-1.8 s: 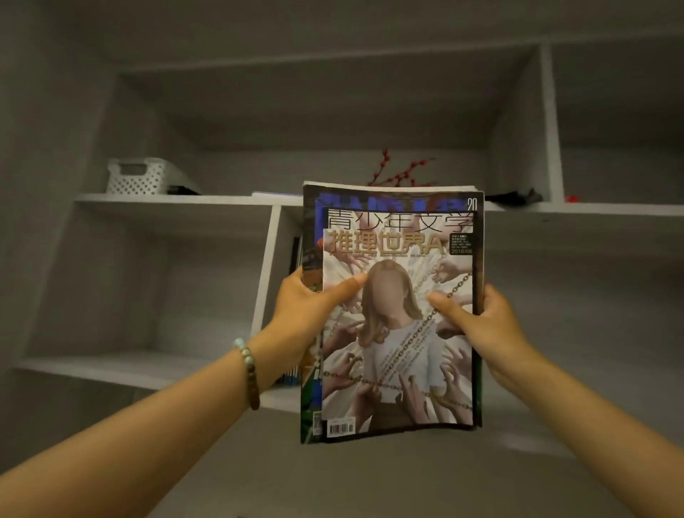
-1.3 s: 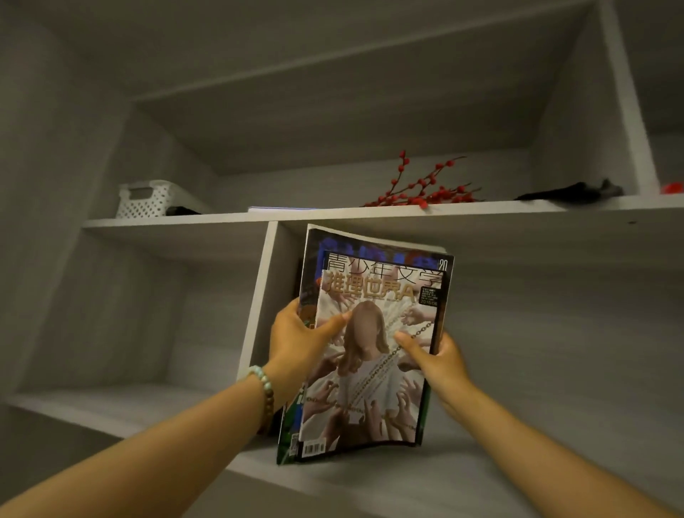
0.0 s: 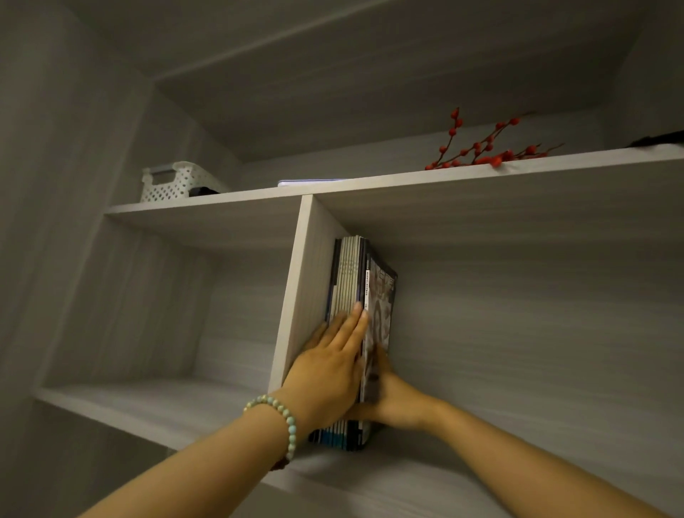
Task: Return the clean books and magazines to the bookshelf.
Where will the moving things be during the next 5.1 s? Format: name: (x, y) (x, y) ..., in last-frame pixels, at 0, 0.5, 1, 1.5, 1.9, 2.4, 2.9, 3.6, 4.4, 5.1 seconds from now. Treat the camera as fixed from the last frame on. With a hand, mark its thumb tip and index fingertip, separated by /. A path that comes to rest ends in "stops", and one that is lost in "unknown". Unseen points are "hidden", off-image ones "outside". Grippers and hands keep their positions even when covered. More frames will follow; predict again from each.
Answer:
stack of magazines with a girl on the cover: (371, 336) (371, 333) (373, 334) (360, 319) stops
left hand: (367, 349)/(368, 302) (370, 352)/(359, 303) (370, 380)/(354, 317) outside unknown
right hand: (334, 412)/(365, 324) (343, 404)/(371, 322) (382, 410)/(422, 337) outside unknown

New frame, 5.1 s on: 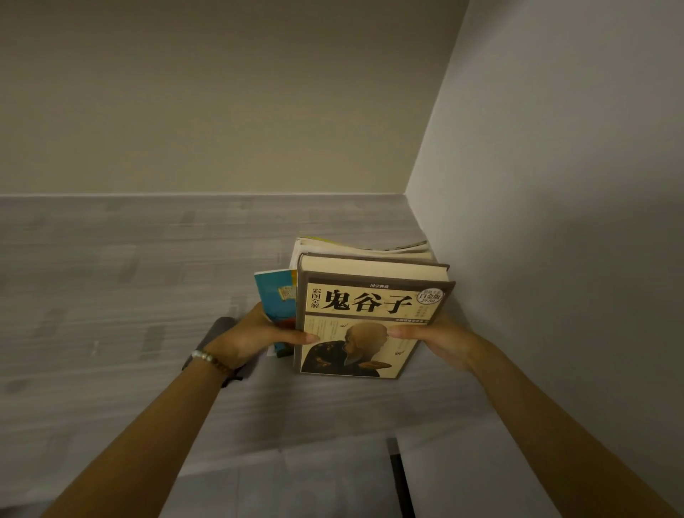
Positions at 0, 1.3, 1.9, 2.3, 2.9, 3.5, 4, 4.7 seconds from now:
right hand: (385, 335)/(382, 301) outside unknown

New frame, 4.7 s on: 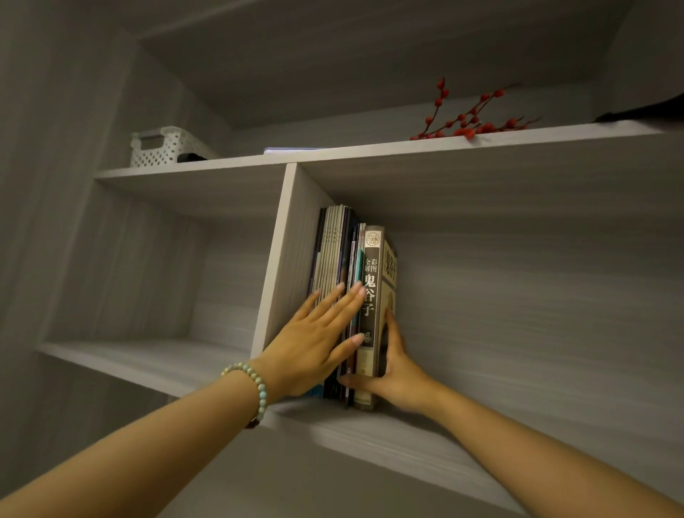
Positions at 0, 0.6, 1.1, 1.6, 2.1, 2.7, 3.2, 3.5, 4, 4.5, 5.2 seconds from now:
thin teal picture book: (358, 288) (352, 317) (352, 319) (352, 313) (346, 290) (357, 296) (352, 316) (358, 316) (359, 321) (357, 321) (357, 305)
left hand: (360, 335)/(363, 286) (356, 338)/(358, 292) (352, 353)/(353, 293) (356, 368)/(341, 368) (327, 249)/(320, 270) (355, 330)/(355, 342) (345, 311)/(339, 331) (369, 330)/(342, 282) (364, 357)/(359, 300) (362, 365)/(355, 301) (377, 357)/(364, 295)
right hand: (339, 379)/(385, 300) (349, 382)/(381, 306) (363, 340)/(382, 303) (374, 322)/(386, 299) (380, 316)/(386, 299) (360, 325)/(385, 289) (365, 324)/(388, 290) (371, 329)/(391, 294) (372, 328)/(389, 296) (364, 338)/(384, 301) (403, 321)/(416, 283)

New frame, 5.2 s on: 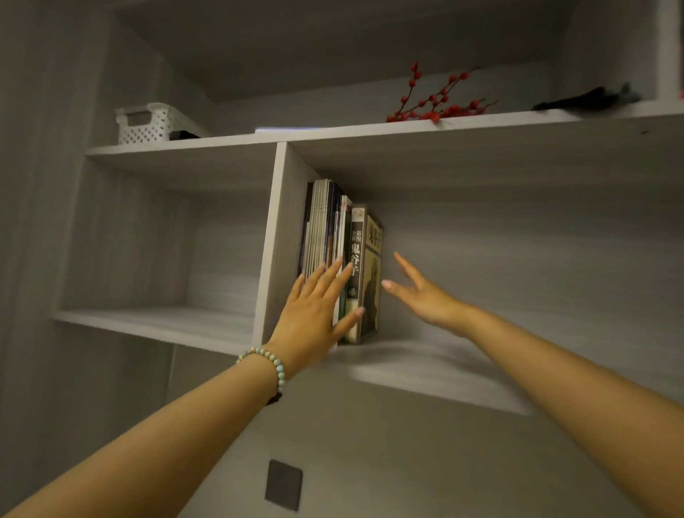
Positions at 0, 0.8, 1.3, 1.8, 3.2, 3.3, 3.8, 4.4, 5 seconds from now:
left hand: (362, 307)/(350, 258) outside outside outside outside outside outside outside unknown
right hand: (383, 279)/(393, 248) outside unknown

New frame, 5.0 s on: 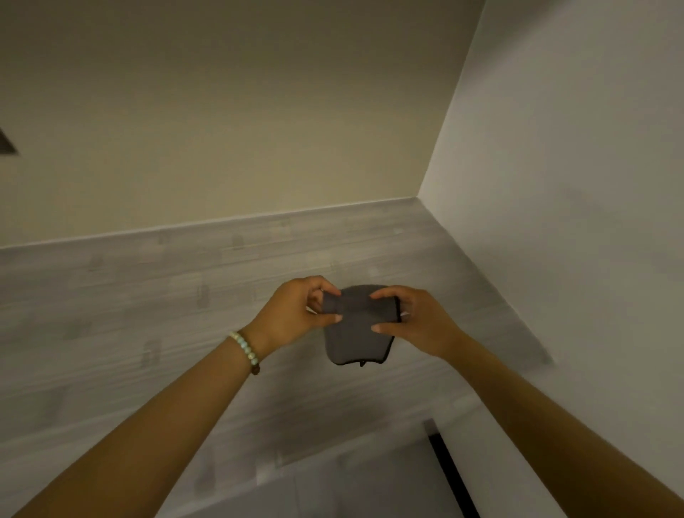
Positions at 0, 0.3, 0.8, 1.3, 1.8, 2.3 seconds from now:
gray and blue cloth: (360, 324) (366, 309) (397, 305) (414, 249) (413, 199) (410, 201)
left hand: (340, 319)/(343, 296) (341, 286)/(343, 280) (373, 294)/(376, 287) (403, 237)/(392, 236) (407, 209)/(394, 194) (415, 210)/(400, 199)
right hand: (372, 328)/(370, 299) (386, 301)/(389, 292) (420, 288)/(409, 283) (431, 252)/(431, 246) (429, 206)/(430, 195) (420, 209)/(412, 204)

